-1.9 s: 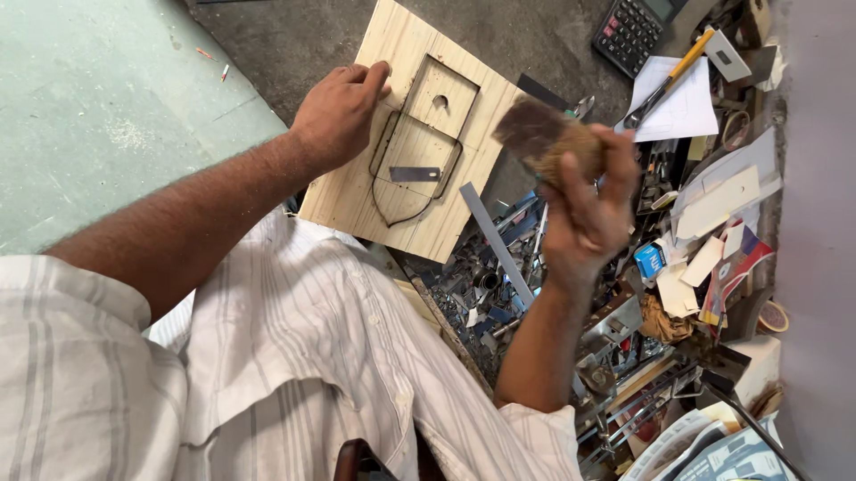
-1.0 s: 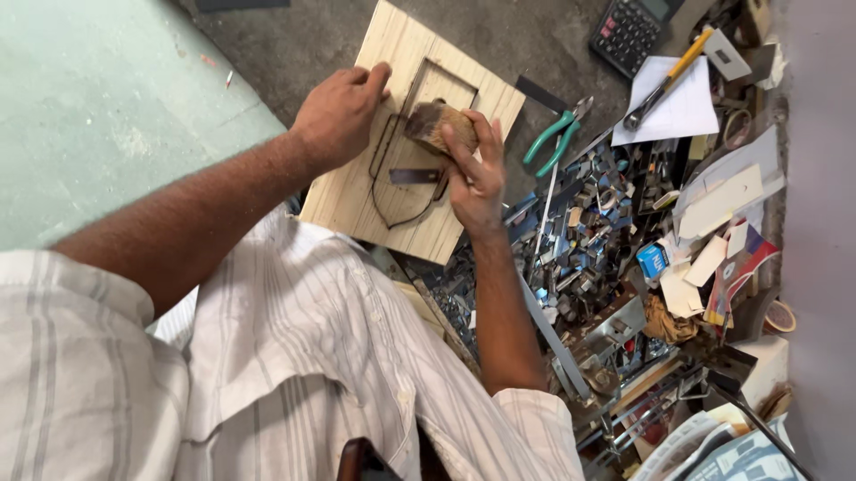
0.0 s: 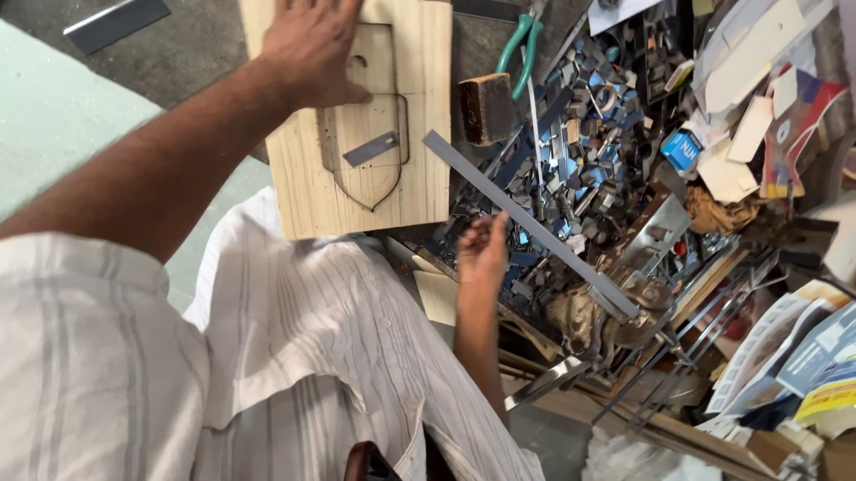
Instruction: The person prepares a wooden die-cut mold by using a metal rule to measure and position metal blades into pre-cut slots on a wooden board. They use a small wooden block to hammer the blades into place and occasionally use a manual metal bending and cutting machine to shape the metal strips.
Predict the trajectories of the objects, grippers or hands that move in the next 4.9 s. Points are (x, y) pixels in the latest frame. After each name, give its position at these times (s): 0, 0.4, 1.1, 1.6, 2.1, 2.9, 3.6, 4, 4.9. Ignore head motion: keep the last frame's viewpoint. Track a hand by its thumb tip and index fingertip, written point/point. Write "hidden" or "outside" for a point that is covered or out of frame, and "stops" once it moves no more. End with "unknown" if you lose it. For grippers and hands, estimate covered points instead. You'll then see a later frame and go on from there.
wooden die board: (354, 107) (328, 103) (315, 114) (437, 183) (437, 183) (437, 183) (437, 183) (437, 183) (417, 123)
long steel strip: (530, 224) (529, 207) (569, 276) (563, 284) (572, 297) (548, 281) (537, 275) (562, 318) (410, 51)
metal cutter lever handle: (542, 383) (542, 383) (542, 383) (542, 383) (542, 383) (555, 432) (500, 397) (566, 353) (566, 353)
left hand: (358, 104)/outside (321, 96)/outside (290, 179)/(210, 115) (541, 295)/(549, 266) (538, 298)/(528, 282) (533, 285)/(516, 278) (527, 287)/(511, 278) (551, 330)/(530, 313) (359, 64)/(344, 72)
right hand: (502, 211)/(484, 218) (536, 212)/(532, 208) (539, 244)/(529, 238) (516, 269)/(508, 258) (518, 418)/(512, 410) (522, 470)/outside (468, 424)/(447, 435) (568, 380)/(573, 362) (494, 175)/(494, 162)

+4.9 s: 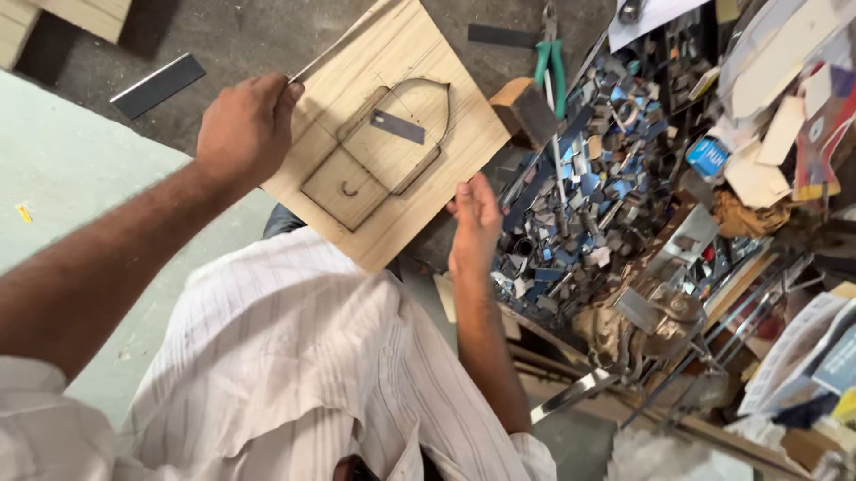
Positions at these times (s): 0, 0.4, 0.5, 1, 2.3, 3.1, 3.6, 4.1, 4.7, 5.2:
wooden die board: (379, 140) (411, 152) stops
long steel strip: (305, 69) (342, 137) (346, 121) (177, 112) (190, 123) (196, 130) (160, 112) (345, 156) (464, 240) (485, 275)
small metal blade with a hole: (397, 127) (397, 127) (423, 146) (434, 185) (398, 139) (395, 137) (422, 176) hidden hidden hidden
metal cutter lever handle: (567, 397) (567, 397) (567, 397) (567, 397) (567, 397) (567, 397) (567, 397) (567, 397) (530, 461) outside
left hand: (296, 87)/(288, 96) (331, 139)/(314, 164) (334, 123)/(314, 152) (327, 130)/(282, 147) (331, 140)/(283, 161) (333, 141)/(284, 165) (334, 125)/(287, 138) (472, 227)/(420, 215) (538, 286)/(503, 276) (542, 320)/(508, 304)
right hand: (465, 189)/(470, 175) (459, 175)/(466, 158) (432, 177)/(431, 159) (416, 210)/(422, 206) (395, 165)/(393, 162) (390, 166)/(395, 162) (423, 183)/(427, 174) (483, 360)/(488, 349) outside outside

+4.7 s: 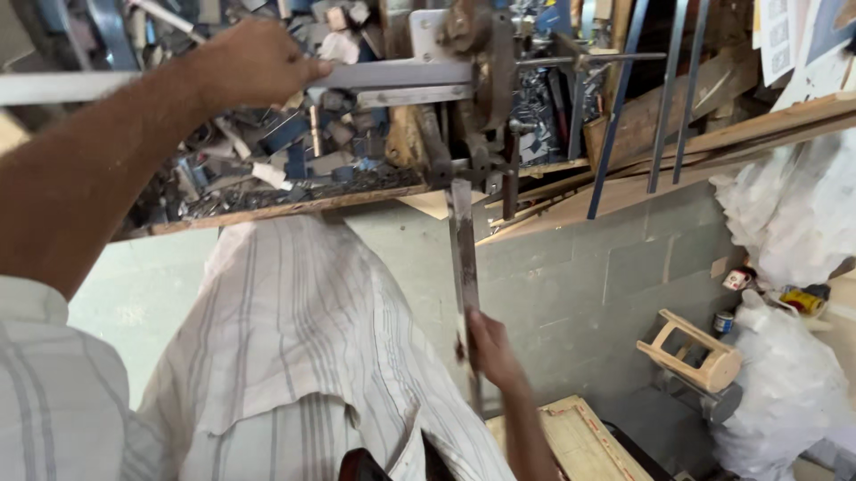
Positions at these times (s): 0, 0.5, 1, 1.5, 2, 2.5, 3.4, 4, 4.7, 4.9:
long steel strip: (120, 86) (187, 113) (218, 133) (206, 139) (190, 137) (211, 24) outside stops
metal cutter lever handle: (465, 281) (557, 298) (590, 254) (635, 216) (468, 274) (303, 223) stops
left hand: (328, 70)/(292, 91) (379, 112)/(326, 122) (409, 127)/(331, 49) (402, 129)/(322, 56) (397, 131)/(316, 64) (357, 92)/(302, 21) (169, 102)/(147, 36) outside outside outside
right hand: (475, 312)/(465, 333) (561, 345)/(538, 378) (564, 353)/(534, 389) (560, 350)/(527, 384) (451, 327)/(441, 341) (504, 150)/(506, 150) (526, 29)/(545, 1) outside outside outside

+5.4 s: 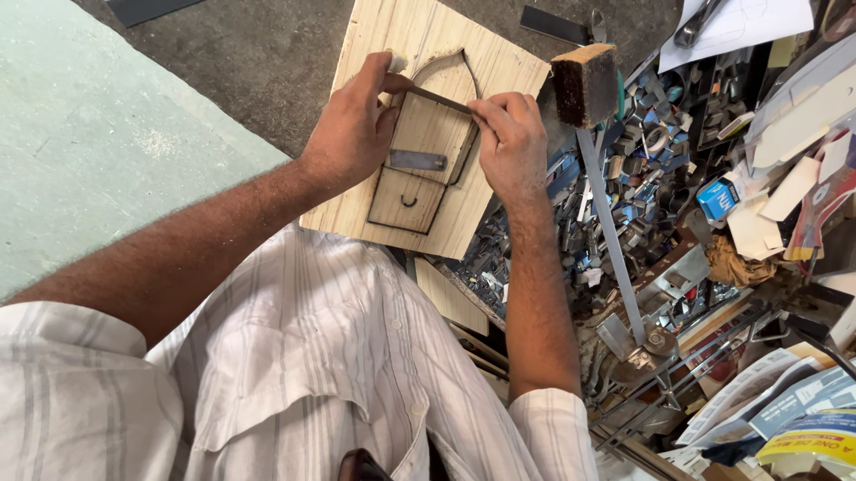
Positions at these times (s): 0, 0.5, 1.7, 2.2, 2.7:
small metal blade with a hole: (417, 160) (417, 160) (451, 140) (444, 137) (450, 142)
short steel rule piece: (439, 99) (456, 105) (462, 108) stops
left hand: (392, 110)/(392, 62) (416, 100)/(449, 70) (426, 96)/(450, 66) stops
right hand: (479, 115)/(473, 105) (480, 123)/(476, 105) (460, 151)/(460, 145) (452, 142)/(451, 144) (459, 151)/(456, 150)

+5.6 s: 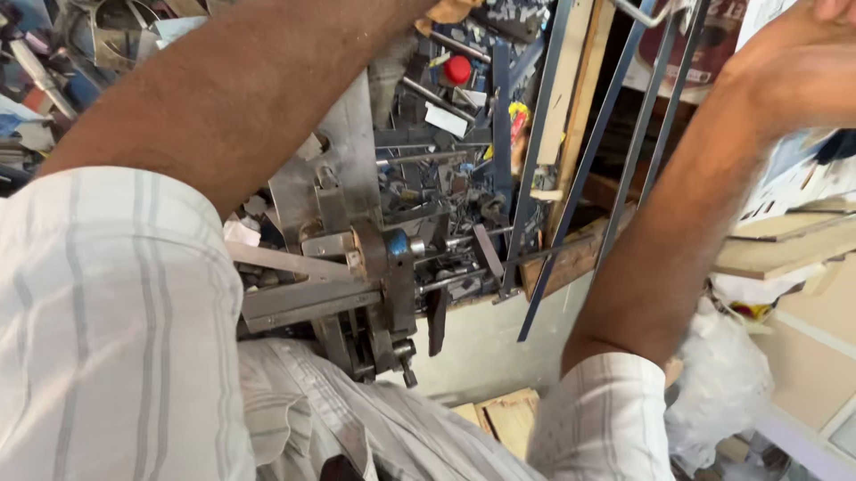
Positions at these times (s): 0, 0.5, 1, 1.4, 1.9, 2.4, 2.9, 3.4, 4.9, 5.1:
short steel rule piece: hidden hidden hidden (247, 277) (238, 432) (211, 330) (229, 322) (221, 327) hidden hidden
small dark-handled hammer: (437, 318) (437, 318) (437, 318) (437, 318) (380, 271) (364, 189) (280, 393) (258, 361) hidden hidden

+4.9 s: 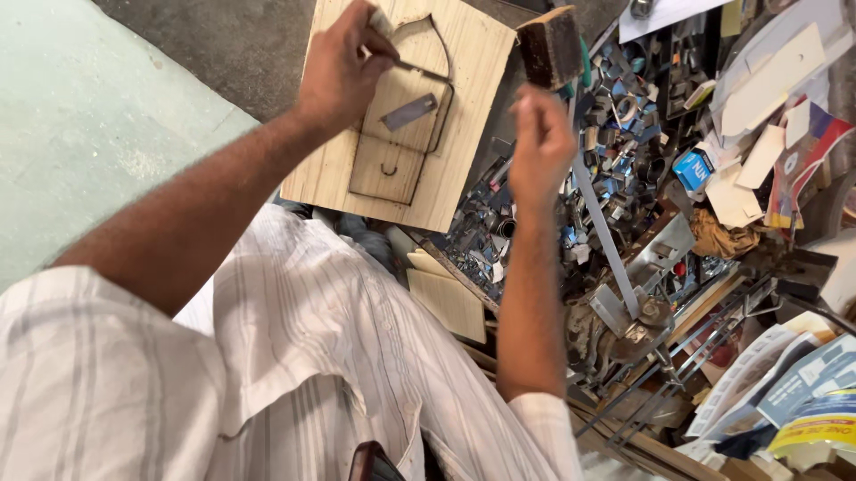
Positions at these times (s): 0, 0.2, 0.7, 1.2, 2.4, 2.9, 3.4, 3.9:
wooden die board: (399, 110) (399, 110) (399, 110) (399, 110) (391, 99) (390, 98) (394, 94) (395, 93)
brown wooden block: (550, 48) (547, 41) (549, 57) (478, 64) (501, 35) (476, 41) (425, 47) (427, 66)
short steel rule piece: (423, 72) (420, 61) (411, 51) (399, 44) (380, 52) (380, 52) (380, 52) hidden
left hand: (390, 62)/(386, 37) (387, 52)/(382, 31) (386, 54)/(384, 32) (381, 52)/(377, 26) (332, 50)/(348, 0) (341, 52)/(351, 2) (343, 51)/outside (354, 56)/(357, 2)
right hand: (526, 107)/(521, 95) (546, 47)/(569, 18) (539, 79)/(576, 30) (474, 105)/(471, 68) (498, 106)/(488, 85) (482, 92)/(469, 70) (454, 91)/(434, 58) (434, 97)/(424, 62)

